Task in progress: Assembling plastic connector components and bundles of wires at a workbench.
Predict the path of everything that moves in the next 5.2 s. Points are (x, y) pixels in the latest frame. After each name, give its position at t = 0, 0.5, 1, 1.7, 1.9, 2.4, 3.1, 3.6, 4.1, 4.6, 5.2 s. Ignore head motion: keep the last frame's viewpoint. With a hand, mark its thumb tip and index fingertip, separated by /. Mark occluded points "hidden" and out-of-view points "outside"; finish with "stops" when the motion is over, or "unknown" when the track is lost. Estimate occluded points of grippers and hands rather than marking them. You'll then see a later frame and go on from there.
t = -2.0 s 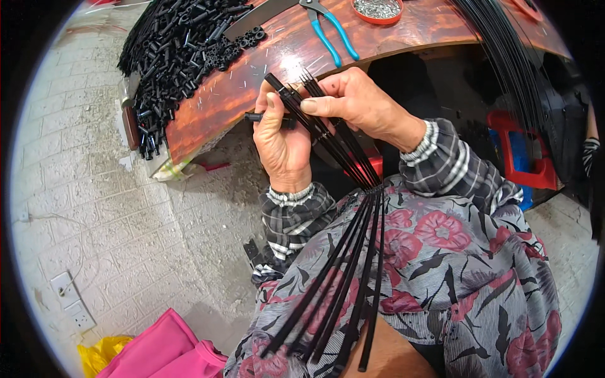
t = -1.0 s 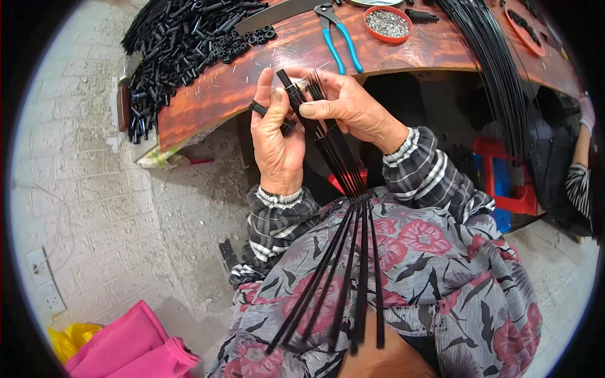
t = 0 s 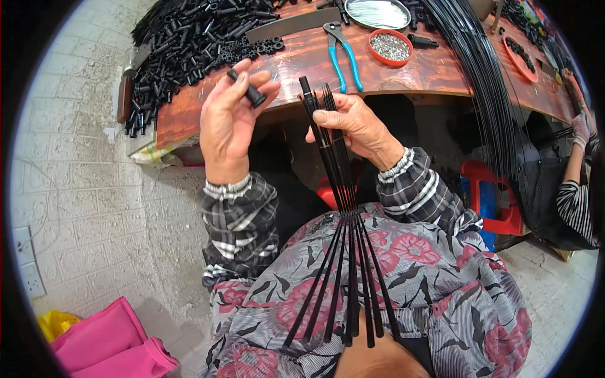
black umbrella rib bundle: (345, 197) (345, 195) (341, 199) (345, 195) (345, 195) (355, 196) (356, 196) (353, 194) (354, 190) (356, 173) (315, 141)
black plastic connector cap: (248, 89) (293, 62) (293, 69) (302, 76) (302, 76) (306, 80) (311, 78) (314, 73) (313, 63) (308, 53) (281, 63)
left hand: (248, 84)/(255, 73) (297, 55)/(302, 50) (294, 68)/(306, 53) (313, 107)/(314, 57) (316, 109)/(323, 70) (317, 107)/(321, 67) (324, 114)/(323, 63) (328, 114)/(329, 62) (313, 101)/(294, 53) (360, 193)/(361, 175) (304, 94)/(293, 81)
right hand: (324, 120)/(314, 114) (324, 123)/(317, 117) (323, 119)/(320, 122) (328, 118)/(319, 114) (326, 120)/(318, 117) (326, 128)/(316, 118) (333, 122)/(323, 118) (338, 125)/(325, 117) (337, 118)/(324, 110) (327, 107)/(319, 104) (308, 119)/(299, 91)

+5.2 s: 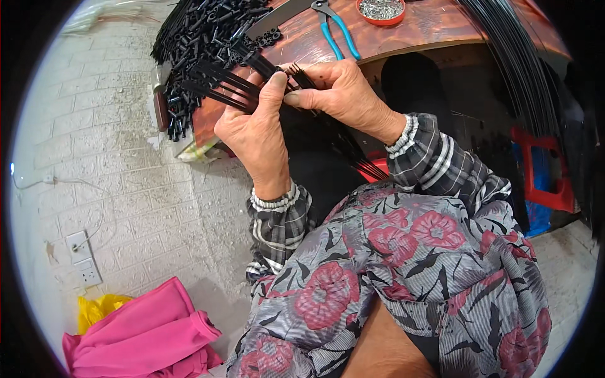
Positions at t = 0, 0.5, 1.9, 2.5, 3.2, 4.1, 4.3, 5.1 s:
black umbrella rib bundle: (307, 121) (315, 116) (316, 117) (307, 116) (303, 117) (300, 117) (298, 116) (295, 113)
black plastic connector cap: (257, 62) (266, 52) (269, 52) (262, 58) (258, 65) (251, 64) (250, 63) (246, 61)
right hand: (296, 103)/(285, 80) (303, 92)/(300, 72) (300, 95)/(321, 103) (301, 96)/(321, 104) (296, 99)/(310, 103) (297, 96)/(313, 102) (292, 92)/(309, 100) (287, 89)/(305, 101)

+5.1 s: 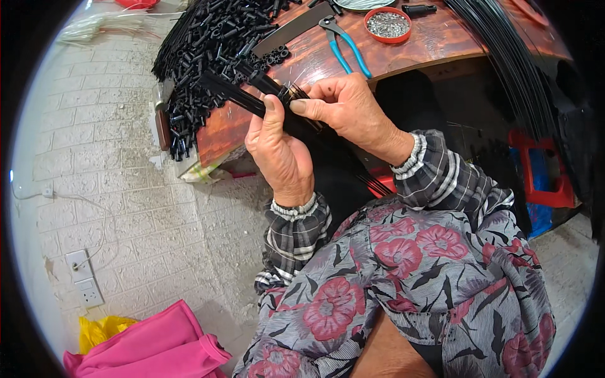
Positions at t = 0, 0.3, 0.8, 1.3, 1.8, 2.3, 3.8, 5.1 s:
black plastic connector cap: (259, 80) (255, 82) (250, 86) (253, 91) (255, 92) (253, 91) (262, 99) (264, 87)
left hand: (277, 106)/(279, 92) (276, 104)/(277, 93) (267, 112)/(268, 99) (270, 114)/(273, 102) (269, 113)/(274, 103) (268, 109)/(275, 100) (263, 120)/(294, 103) (264, 108)/(292, 93)
right hand: (302, 110)/(320, 122) (295, 118)/(309, 123) (292, 128)/(300, 125) (298, 125)/(317, 132) (299, 125)/(318, 133) (295, 125)/(307, 130) (308, 134)/(310, 121) (303, 120)/(307, 114)

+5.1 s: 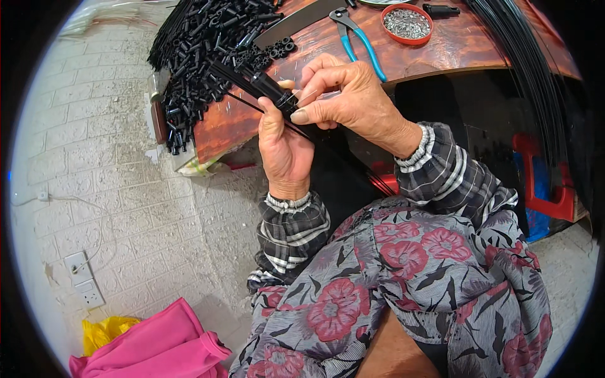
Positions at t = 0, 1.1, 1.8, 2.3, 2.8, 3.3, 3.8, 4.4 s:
black umbrella rib bundle: (313, 135) (319, 145) (321, 146) (312, 150) (302, 156) (304, 144) (285, 155) (290, 147)
black plastic connector cap: (264, 84) (269, 95) (275, 101) (265, 105) (254, 109) (258, 95) (236, 116) (244, 109)
blue-handled pliers: (353, 36) (353, 36) (353, 36) (353, 36) (353, 36) (353, 36) (349, 35) (358, 68)
left hand: (263, 108)/(295, 91) (265, 118)/(313, 100) (272, 130)/(315, 103) (262, 133)/(295, 96) (253, 138)/(291, 98) (255, 126)/(297, 88) (238, 145)/(278, 105) (232, 136)/(296, 98)
right hand: (307, 124)/(311, 116) (319, 133)/(318, 124) (322, 136)/(329, 133) (312, 135)/(320, 125) (311, 133)/(327, 148) (313, 123)/(319, 125) (356, 68)/(357, 49) (387, 105)/(376, 81)

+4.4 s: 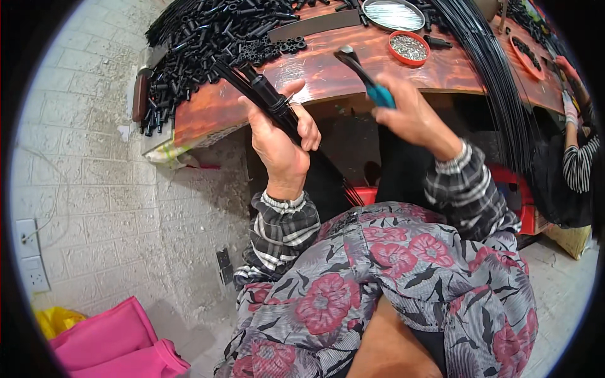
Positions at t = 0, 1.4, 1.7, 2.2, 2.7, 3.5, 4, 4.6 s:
black umbrella rib bundle: (295, 134) (332, 129) (329, 132) (340, 124) (352, 126) (338, 123) (350, 122) (333, 116)
black plastic connector cap: (261, 87) (311, 84) (308, 90) (320, 85) (330, 80) (314, 76) (328, 74) (310, 72)
blue-handled pliers: (367, 80) (386, 109) (387, 112) (394, 107) (397, 126) (377, 119) (394, 100) (375, 104)
left hand: (242, 109)/(310, 91) (354, 135)/(352, 105) (362, 137)/(358, 112) (374, 129)/(365, 101) (323, 113)/(378, 109) (290, 95)/(365, 106) (302, 88)/(375, 94) (301, 85)/(358, 85)
right hand: (384, 116)/(379, 94) (422, 152)/(409, 127) (430, 136)/(423, 114) (428, 132)/(424, 103) (443, 173)/(436, 159) (410, 138)/(416, 130) (434, 111)/(437, 95) (413, 121)/(417, 112)

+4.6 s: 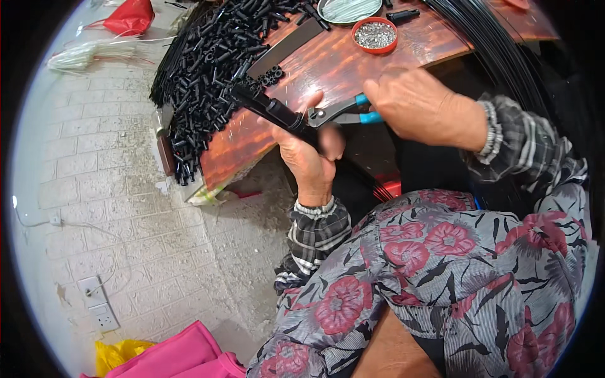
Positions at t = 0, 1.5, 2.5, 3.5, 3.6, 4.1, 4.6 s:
black umbrella rib bundle: (312, 141) (308, 153) (306, 148) (324, 143) (321, 148) (322, 139) (333, 136)
black plastic connector cap: (275, 109) (265, 118) (267, 112) (304, 113) (302, 118) (300, 109) (311, 103)
blue-handled pliers: (350, 112) (292, 92) (335, 102) (388, 129) (386, 128) (378, 112) (389, 104)
left hand: (269, 127)/(328, 99) (274, 141)/(302, 110) (277, 135)/(309, 101) (350, 149)/(337, 104) (351, 146)/(343, 108) (356, 142)/(346, 106) (356, 132)/(350, 96)
right hand: (395, 114)/(395, 103) (309, 138)/(300, 126) (393, 89)/(346, 71) (436, 169)/(422, 159) (436, 164)/(424, 149) (417, 138)/(407, 107) (436, 127)/(434, 106)

